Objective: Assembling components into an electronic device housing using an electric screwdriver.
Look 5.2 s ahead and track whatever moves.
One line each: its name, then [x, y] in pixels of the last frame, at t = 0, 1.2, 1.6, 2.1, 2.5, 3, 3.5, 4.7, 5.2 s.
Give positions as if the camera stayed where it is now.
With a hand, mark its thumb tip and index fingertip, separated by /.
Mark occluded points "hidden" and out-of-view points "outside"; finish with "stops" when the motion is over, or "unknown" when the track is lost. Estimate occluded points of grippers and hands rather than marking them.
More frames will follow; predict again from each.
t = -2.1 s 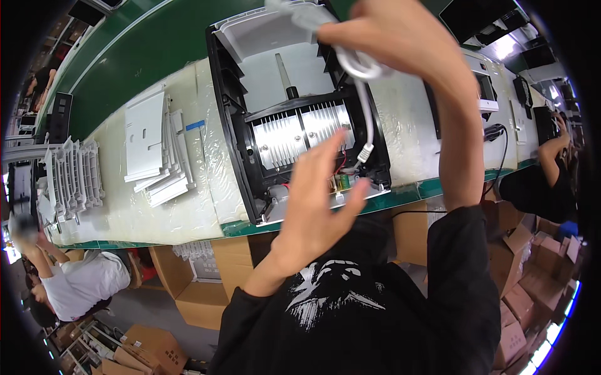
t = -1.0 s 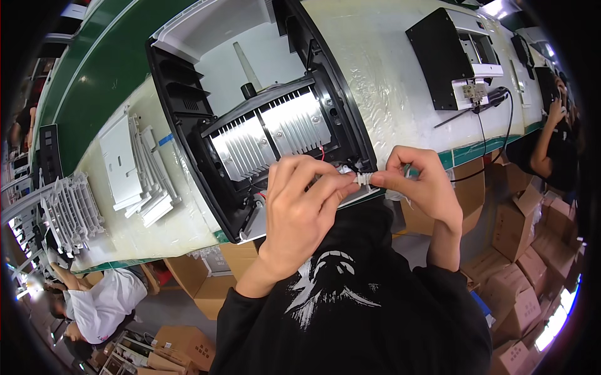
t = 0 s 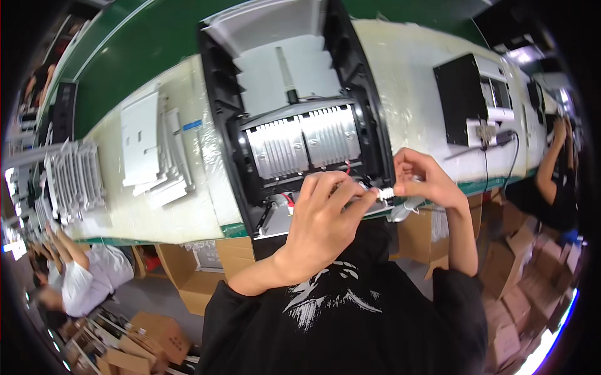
black device housing with heatsinks: [297, 117] [297, 117] [297, 117] [321, 117] [321, 118] [320, 117] [318, 118] [308, 116] [325, 109]
white plastic divider panel: [141, 139] [135, 105] [383, 81] [319, 48] [294, 71] [279, 78] [304, 91] [327, 87] [327, 87]
black electric screwdriver: [500, 139] [500, 139] [500, 139] [500, 139] [500, 139] [500, 139] [500, 139] [509, 157] [566, 258]
left hand: [362, 203]/[370, 196] [151, 151]/[131, 113] [292, 124]/[325, 111] [258, 117]/[231, 76] [253, 121]/[229, 75] [250, 124]/[232, 82] [251, 124]/[226, 77] [247, 158]/[225, 94] [266, 168]/[248, 106]
right hand: [396, 194]/[397, 174] [409, 176]/[415, 160] [425, 124]/[416, 91] [371, 59]/[360, 27] [339, 74]/[331, 47] [332, 74]/[313, 51] [359, 93]/[337, 82] [512, 151]/[508, 151] unknown

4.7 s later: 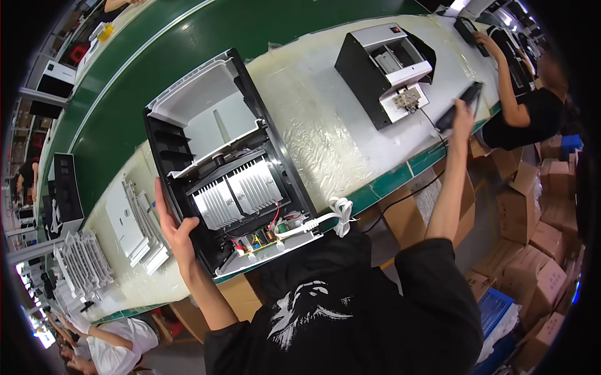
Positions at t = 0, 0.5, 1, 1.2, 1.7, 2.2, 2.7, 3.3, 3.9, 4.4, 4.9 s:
black device housing with heatsinks: [230, 169] [238, 160] [228, 167] [228, 166] [241, 161] stops
black electric screwdriver: [459, 106] [555, 174] [543, 146] [507, 68] [448, 38] [495, 325] [421, 304] [408, 293] [403, 281] [485, 297] [539, 163]
left hand: [191, 221]/[160, 178] [205, 225]/[177, 182] [196, 229]/[173, 191] [196, 226]/[175, 191] [207, 216]/[185, 183] stops

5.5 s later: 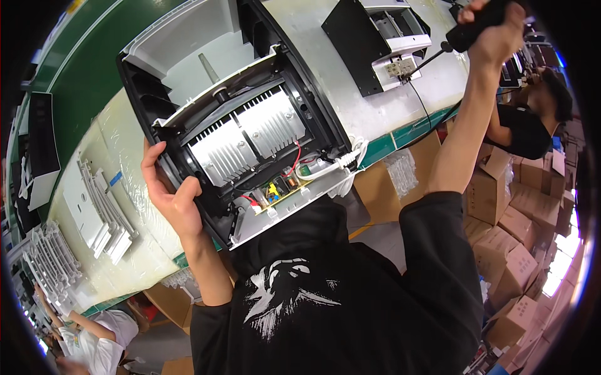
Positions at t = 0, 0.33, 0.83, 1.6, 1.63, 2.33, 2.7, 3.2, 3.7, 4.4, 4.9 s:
black device housing with heatsinks: [231, 112] [237, 111] [233, 115] [224, 122] [224, 122] [210, 128] [209, 126] [213, 123] [237, 113] stops
black electric screwdriver: [481, 21] [489, 38] [524, 268] [308, 320] [306, 320] [254, 309] [262, 305] [285, 308] [536, 164] [496, 46] [501, 46]
left hand: [189, 183]/[164, 144] [199, 175]/[173, 135] [201, 168]/[176, 134] [207, 168]/[182, 137] [208, 168]/[183, 136] [211, 167]/[188, 138] [214, 167]/[192, 136] [210, 165]/[173, 129] [201, 180]/[158, 129] [195, 184]/[152, 134] [193, 175]/[154, 122]

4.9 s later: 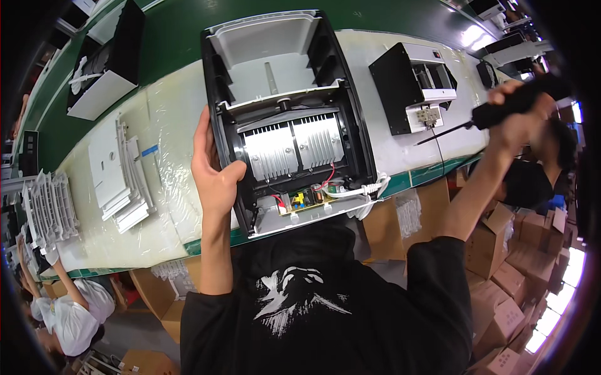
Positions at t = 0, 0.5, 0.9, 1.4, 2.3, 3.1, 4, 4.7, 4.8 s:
black device housing with heatsinks: [288, 120] [284, 141] [283, 134] [284, 126] [285, 125] [285, 129] [284, 128] [275, 131] [274, 131]
black electric screwdriver: [518, 101] [494, 66] [454, 26] [406, 29] [398, 41] [392, 47] [516, 96] [505, 105] [493, 79]
left hand: [236, 164]/[211, 107] [238, 195]/[208, 134] [240, 187]/[209, 130] [245, 177]/[211, 127] [245, 181]/[209, 127] [243, 181]/[207, 131] [242, 179]/[205, 128] [232, 187]/[196, 131] [231, 186]/[195, 132]

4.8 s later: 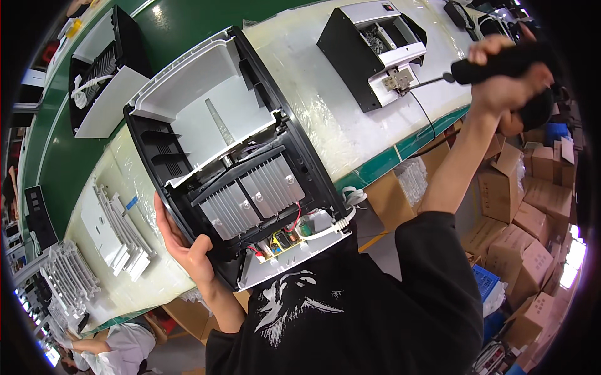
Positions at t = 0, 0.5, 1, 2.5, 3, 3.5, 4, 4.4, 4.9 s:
black device housing with heatsinks: [235, 169] [244, 165] [247, 161] [246, 136] [248, 139] [249, 137] [242, 136] [248, 160] [221, 130]
black electric screwdriver: [502, 62] [468, 10] hidden [27, 201] [36, 207] [43, 224] [47, 213] hidden [548, 175]
left hand: [204, 241]/[159, 193] [209, 233]/[167, 186] [209, 213]/[173, 159] [211, 230]/[180, 189] [210, 236]/[181, 191] [211, 235]/[184, 196] [210, 230]/[177, 189] [207, 224]/[169, 172] [142, 132]/[164, 77]
right hand: [550, 83]/[503, 23] outside unknown

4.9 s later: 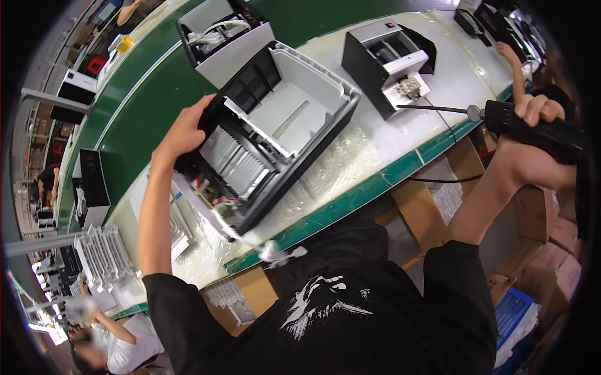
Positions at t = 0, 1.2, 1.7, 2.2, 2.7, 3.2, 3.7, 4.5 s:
black device housing with heatsinks: [261, 139] [288, 154] [275, 149] [277, 146] [278, 148] [281, 146] [280, 149] [277, 144]
black electric screwdriver: [535, 129] [436, 21] [479, 68] [523, 155] [459, 165] [432, 156] [431, 174] [522, 179]
left hand: [198, 134]/[218, 95] [295, 107]/[316, 91] [263, 217]/[226, 179] [266, 219]/[252, 179] [266, 221]/[252, 185] [266, 224]/[252, 190] [267, 223]/[254, 193] [264, 215]/[246, 197]
right hand: [572, 152]/[548, 99] outside unknown

